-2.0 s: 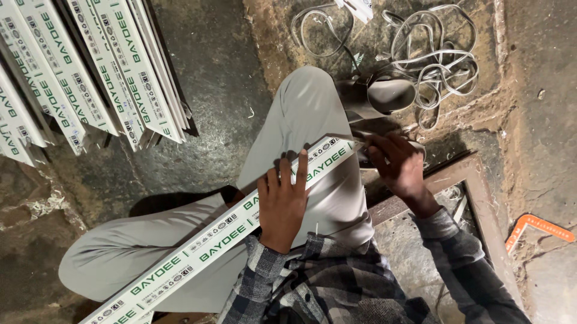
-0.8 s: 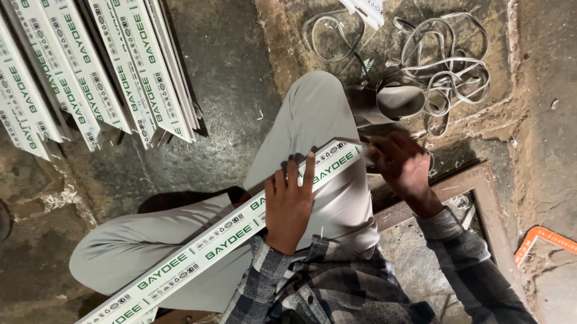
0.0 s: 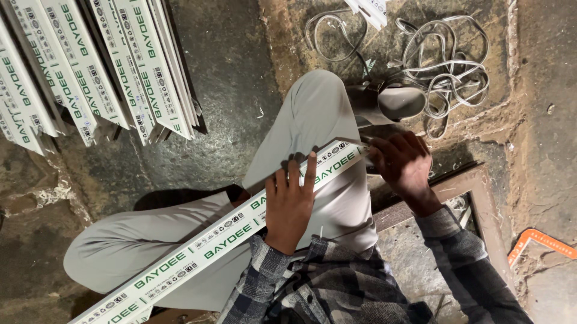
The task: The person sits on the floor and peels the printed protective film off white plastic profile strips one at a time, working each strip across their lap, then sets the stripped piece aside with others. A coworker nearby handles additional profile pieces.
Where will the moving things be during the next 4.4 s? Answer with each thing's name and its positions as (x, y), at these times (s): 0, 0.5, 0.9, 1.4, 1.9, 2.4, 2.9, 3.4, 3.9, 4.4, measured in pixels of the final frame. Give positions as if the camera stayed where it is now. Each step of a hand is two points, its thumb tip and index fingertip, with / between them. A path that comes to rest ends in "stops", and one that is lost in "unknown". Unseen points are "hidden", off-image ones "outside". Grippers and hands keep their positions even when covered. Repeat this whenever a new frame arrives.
small metal blade tool: (370, 147) (369, 146) (374, 121) (372, 142) (356, 142) (354, 139) (351, 139) (363, 124) (358, 142) (360, 141)
right hand: (372, 145)/(376, 140) (368, 146)/(371, 145) (377, 121)/(374, 121) (370, 145)/(373, 134) (361, 144)/(356, 138) (358, 145)/(353, 137) (352, 141)/(353, 138) (348, 135)/(346, 120) (350, 149)/(352, 138) (352, 149)/(349, 139)

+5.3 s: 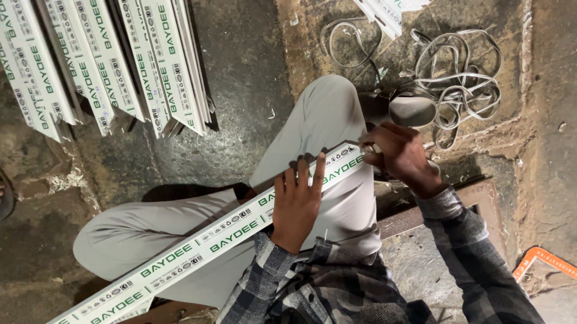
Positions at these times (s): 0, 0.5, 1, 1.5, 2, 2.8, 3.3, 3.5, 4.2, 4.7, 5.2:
small metal blade tool: (370, 148) (357, 151) (375, 145) (364, 146) (366, 146) (352, 140) (371, 143) (369, 143) (366, 140) (371, 143) (362, 140)
right hand: (358, 153)/(363, 144) (355, 155)/(352, 143) (365, 145)/(371, 140) (357, 151)/(356, 145) (358, 154)/(354, 148) (358, 148)/(350, 136) (363, 153)/(360, 142) (363, 152)/(361, 143) (359, 150)/(358, 142) stops

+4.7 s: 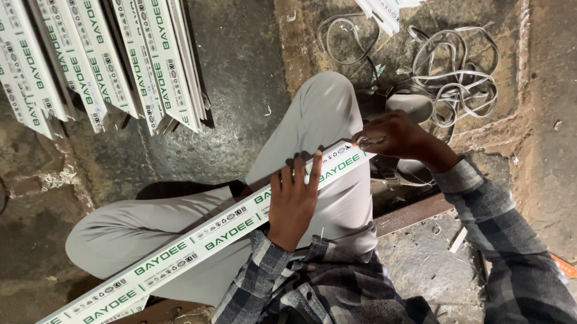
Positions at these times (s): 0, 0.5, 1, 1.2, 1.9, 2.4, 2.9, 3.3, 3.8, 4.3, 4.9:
long white BAYDEE profile strip: (213, 234) (212, 232) (212, 232) (210, 228) (215, 228) (214, 231) (212, 230) (210, 231) (208, 234) (181, 263) (156, 271)
small metal blade tool: (368, 140) (359, 137) (363, 118) (371, 151) (366, 149) (365, 150) (365, 149) (376, 150) (385, 150) hidden hidden
left hand: (307, 185)/(314, 152) (308, 180)/(313, 147) (304, 181)/(314, 147) (305, 179)/(314, 144) (310, 179)/(316, 146) (310, 182)/(315, 148) (306, 182)/(314, 148) (305, 181)/(313, 147) (282, 204)/(272, 173) (314, 230)/(293, 199) (233, 182)/(225, 170)
right hand: (361, 149)/(356, 142) (357, 146)/(352, 140) (356, 129)/(351, 119) (360, 150)/(363, 137) (359, 157)/(356, 144) (355, 157)/(352, 141) (355, 156)/(355, 146) (359, 150)/(371, 137) (386, 147)/(381, 156) (349, 181)/(344, 164) (287, 185)/(285, 165)

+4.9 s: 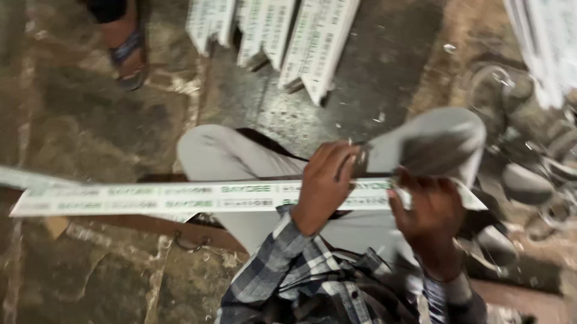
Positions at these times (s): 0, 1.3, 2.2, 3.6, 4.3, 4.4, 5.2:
long white BAYDEE profile strip: (248, 197) (218, 191) (274, 192) (334, 189) (359, 189) (368, 188) (406, 192)
small metal blade tool: hidden hidden (539, 202) (528, 187) (500, 184) (503, 183) (489, 179)
left hand: (353, 159)/(354, 146) (299, 134)/(296, 123) (328, 192)/(323, 176) (386, 195)/(369, 187) (484, 199)/(484, 160) (484, 200)/(481, 168) (480, 202)/(476, 174)
right hand: (392, 189)/(403, 170) (370, 163)/(374, 154) (529, 215)/(535, 197) (513, 196)/(528, 186) (515, 189)/(500, 187) (510, 188)/(500, 187) (492, 182)/(484, 183)

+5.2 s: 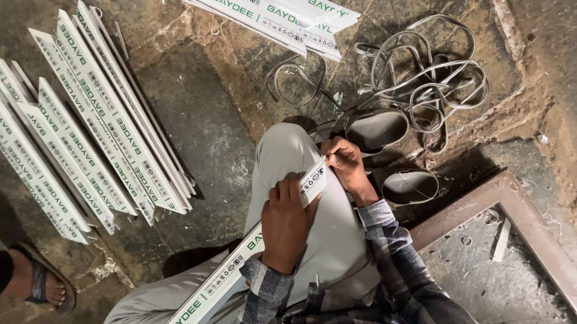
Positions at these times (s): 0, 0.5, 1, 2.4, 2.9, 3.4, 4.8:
long white BAYDEE profile strip: (248, 250) (246, 246) (242, 248) (178, 314) outside outside outside
left hand: (319, 194)/(296, 178) (317, 193)/(295, 174) (315, 193)/(293, 176) (263, 249)/(240, 230) outside outside/(149, 323) outside
right hand: (330, 158)/(330, 158) (330, 140)/(332, 143) (332, 154)/(333, 157) (340, 140)/(343, 120) unknown

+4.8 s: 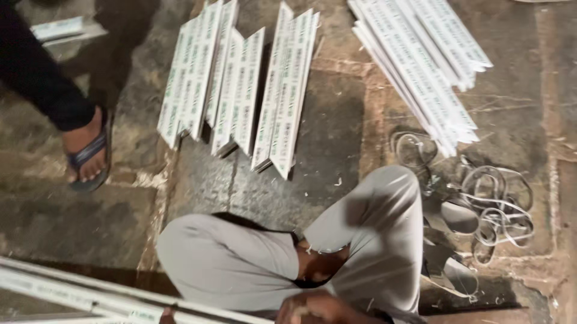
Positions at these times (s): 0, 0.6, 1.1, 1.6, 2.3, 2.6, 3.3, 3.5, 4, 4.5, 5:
short white BAYDEE profile strip: (410, 76) (410, 76) (410, 76) (410, 76) (419, 64) (371, 154) (313, 257) (328, 260) (326, 270) stops
small metal blade tool: hidden (349, 213) (336, 212) hidden hidden hidden hidden (458, 245) (454, 239) (451, 220) (450, 219)
left hand: (174, 286)/(167, 278) (325, 239)/(320, 234) (338, 233)/(332, 229) (340, 225)/(334, 224) (319, 213)/(311, 210) (377, 243)/(369, 206) (412, 243)/(378, 242) (406, 243)/(383, 233) (441, 238)/(446, 220) (435, 236)/(442, 213) (432, 235)/(441, 213)
right hand: (293, 298)/(289, 313) (346, 204)/(335, 216) (327, 219)/(324, 221) (406, 151)/(415, 155) (439, 107)/(456, 94) (439, 202)/(439, 189) (490, 233)/(476, 230) (462, 251)/(456, 245) (449, 237)/(462, 230) (448, 225)/(457, 225) (447, 224)/(454, 223)

